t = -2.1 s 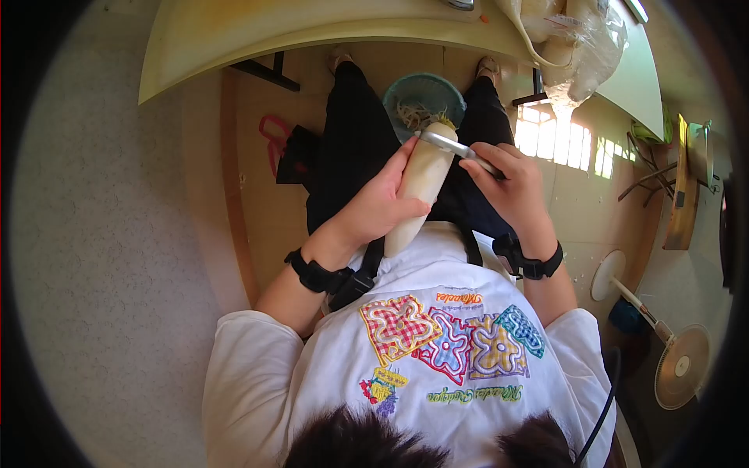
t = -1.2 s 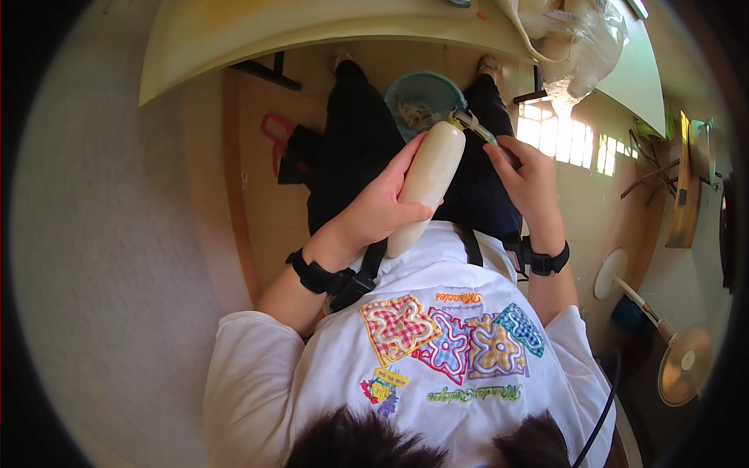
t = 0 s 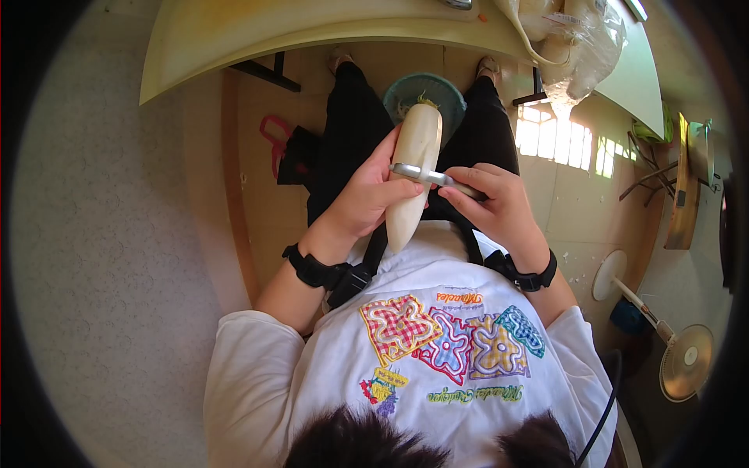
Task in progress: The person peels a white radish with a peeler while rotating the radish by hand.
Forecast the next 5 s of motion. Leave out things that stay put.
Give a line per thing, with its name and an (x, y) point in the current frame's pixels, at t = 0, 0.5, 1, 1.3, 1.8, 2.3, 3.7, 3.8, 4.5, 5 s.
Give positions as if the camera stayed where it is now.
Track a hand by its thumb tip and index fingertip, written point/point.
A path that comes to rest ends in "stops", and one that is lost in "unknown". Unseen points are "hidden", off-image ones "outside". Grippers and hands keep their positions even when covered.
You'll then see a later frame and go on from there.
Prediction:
metal vegetable peeler: (438, 178) (448, 160) (442, 174) (441, 177) (433, 190) (431, 198) (453, 151) (452, 152) (463, 136) (468, 135)
left hand: (421, 188)/(416, 125) (421, 195)/(415, 130) (423, 195)/(420, 131) (425, 195)/(418, 131) (422, 198)/(416, 131) (426, 208)/(414, 125) (424, 204)/(413, 132) (427, 207)/(416, 134) (425, 211)/(420, 137) (425, 201)/(420, 131)
right hand: (447, 194)/(449, 178) (457, 177)/(463, 160) (450, 190)/(453, 172) (450, 193)/(453, 177) (443, 205)/(443, 189) (440, 214)/(440, 199) (459, 166)/(466, 152) (458, 169)/(466, 156) (466, 153)/(474, 144) (471, 149)/(477, 145)

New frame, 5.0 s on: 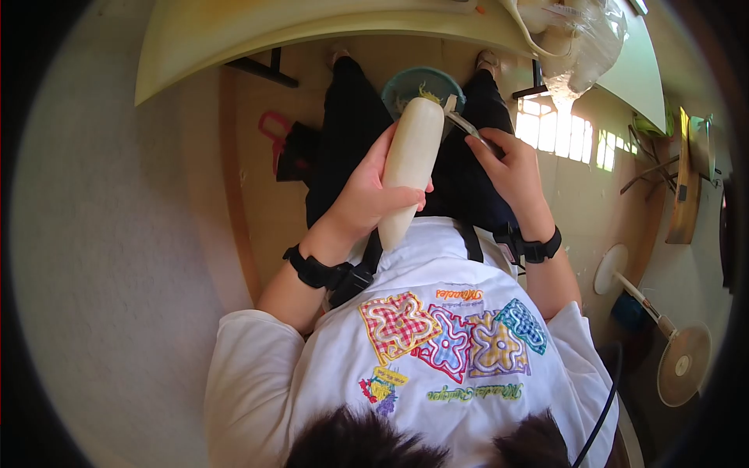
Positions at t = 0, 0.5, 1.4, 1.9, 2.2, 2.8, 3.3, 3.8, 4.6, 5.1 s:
white radish: (411, 168) (414, 157) (413, 141) (428, 135) (427, 138) (429, 145) (427, 147) stops
metal vegetable peeler: (469, 129) (471, 137) (481, 138) (496, 140) (486, 152) (457, 179) (455, 173) (453, 168) (461, 155) (460, 154)
left hand: (427, 196)/(420, 125) (424, 185)/(425, 122) (430, 156)/(425, 108) (443, 163)/(435, 89) (436, 176)/(417, 81) (438, 195)/(419, 88) (436, 194)/(417, 95) (434, 189)/(415, 98) stops
right hand: (473, 142)/(479, 139) (476, 149)/(481, 140) (490, 154)/(497, 146) (505, 162)/(512, 154) (498, 171)/(504, 159) (467, 196)/(469, 171) unknown

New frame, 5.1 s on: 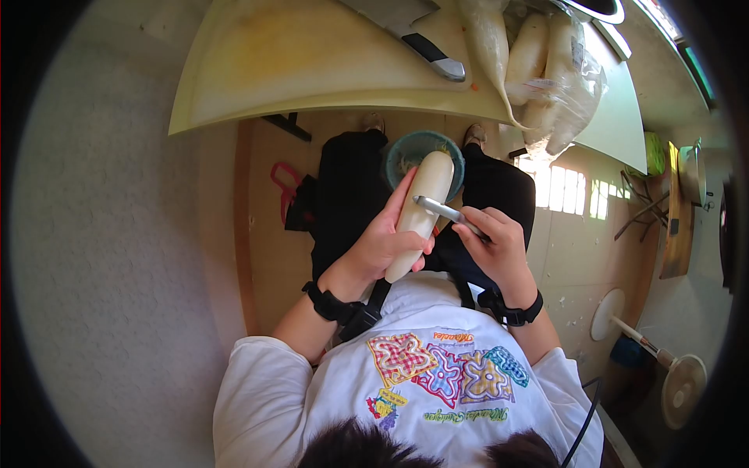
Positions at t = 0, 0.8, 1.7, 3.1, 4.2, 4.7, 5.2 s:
white radish: (420, 212) (419, 221) (418, 223) (418, 231) (439, 224) (435, 221) (425, 223)
metal vegetable peeler: (451, 214) (457, 205) (455, 205) (464, 195) (488, 195) (486, 185) (486, 183)
left hand: (425, 241)/(414, 171) (425, 249)/(414, 177) (422, 251)/(415, 180) (422, 263)/(417, 188) (425, 280)/(439, 183) (424, 271)/(433, 179) (409, 264)/(424, 186)
right hand: (456, 228)/(462, 215) (462, 220)/(468, 208) (461, 220)/(468, 209) (469, 211)/(475, 202) (486, 201)/(490, 199) (487, 198)/(490, 196) (477, 202)/(480, 194)

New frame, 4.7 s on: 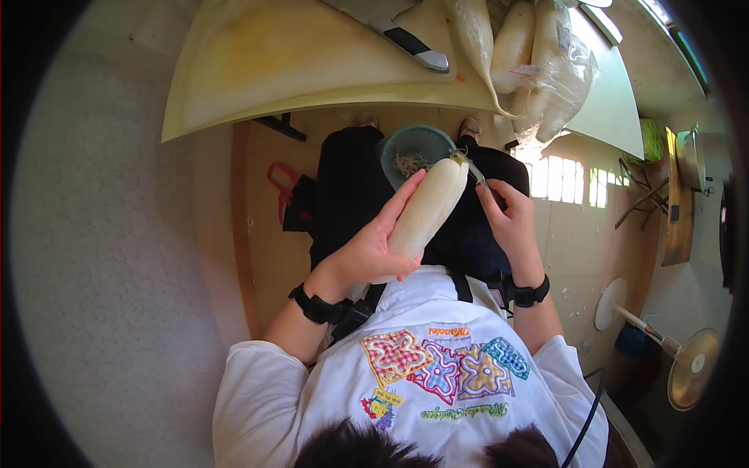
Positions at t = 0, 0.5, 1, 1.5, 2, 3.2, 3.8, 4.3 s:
white radish: (425, 214) (416, 217) (417, 228) (415, 223) (410, 220) (405, 219) (401, 210) (402, 211)
metal vegetable peeler: (477, 175) (478, 173) (471, 174) (476, 173) (484, 171) (454, 191) (427, 228) (431, 220)
left hand: (415, 265)/(422, 171) (402, 258)/(414, 179) (401, 268)/(422, 191) (402, 264)/(418, 188) (400, 259)/(410, 184) (414, 251)/(408, 183) (418, 243)/(396, 167) (415, 242)/(395, 167)
right hand: (479, 189)/(483, 187) (469, 193)/(471, 185) (460, 200)/(463, 189) (468, 200)/(470, 192) (475, 191)/(483, 187) (455, 213)/(461, 201) (437, 242)/(437, 226) (440, 236)/(439, 220)

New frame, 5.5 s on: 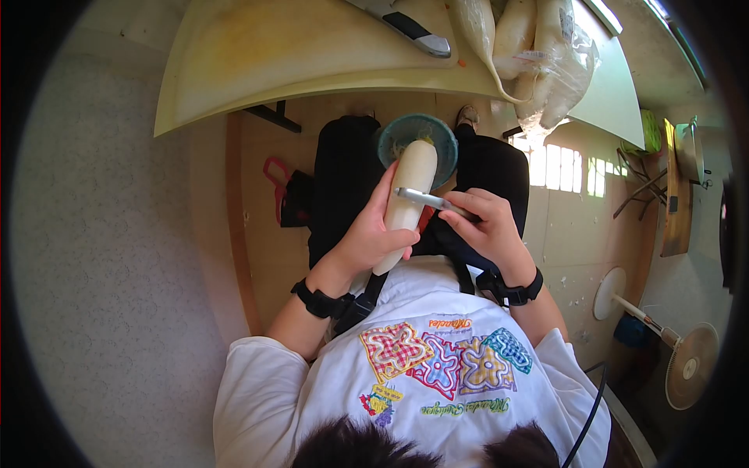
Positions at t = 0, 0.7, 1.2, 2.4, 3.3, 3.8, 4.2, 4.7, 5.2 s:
white radish: (406, 204) (409, 209) (410, 210) (415, 214) (413, 214) (416, 220) (414, 221) (411, 218) (405, 211)
metal vegetable peeler: (437, 202) (445, 191) (447, 191) (471, 165) (461, 172) (461, 168) (458, 167) (468, 162) (460, 158)
left hand: (418, 237)/(401, 162) (420, 241)/(406, 169) (422, 242)/(409, 169) (420, 251)/(417, 172) (416, 248)/(410, 170) (414, 255)/(420, 180) (412, 259)/(417, 181) (410, 257)/(414, 180) (415, 240)/(412, 178)
right hand: (443, 219)/(442, 203) (452, 206)/(455, 192) (453, 206)/(458, 191) (474, 181)/(480, 170) (459, 195)/(467, 168) (459, 190)/(464, 177) (458, 188)/(462, 173) (464, 186)/(468, 175) (461, 180)/(466, 166)

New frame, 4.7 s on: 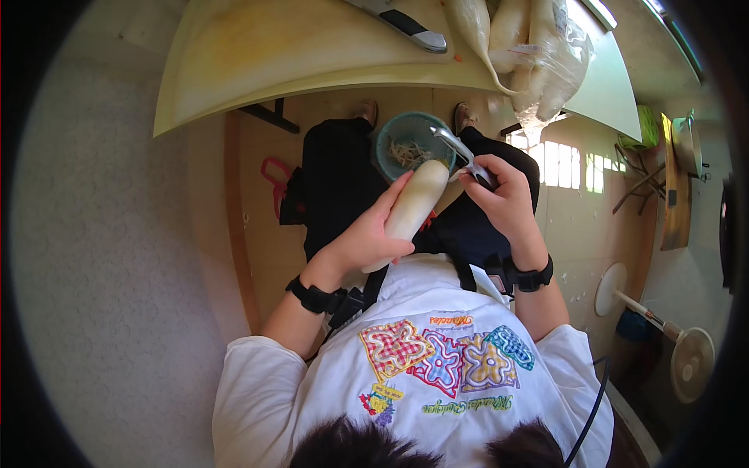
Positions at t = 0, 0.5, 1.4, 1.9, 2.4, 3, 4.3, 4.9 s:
white radish: (411, 212) (404, 205) (407, 199) (407, 201) (406, 203) (405, 198) (404, 200) (405, 206)
metal vegetable peeler: (466, 156) (458, 151) (428, 217) (429, 206) (432, 196) (430, 194) (434, 186) (443, 171)
left hand: (410, 251)/(412, 174) (414, 233)/(411, 173) (417, 231)/(410, 166) (416, 230)/(416, 174) (414, 234)/(404, 172) (416, 230)/(403, 167) (412, 234)/(400, 167) (412, 242)/(408, 172)
right hand: (463, 179)/(466, 168) (459, 172)/(464, 159) (441, 229)/(435, 213) (439, 218)/(437, 203) (443, 208)/(441, 194) (441, 207)/(441, 193) (441, 198)/(445, 189) (450, 186)/(454, 177)

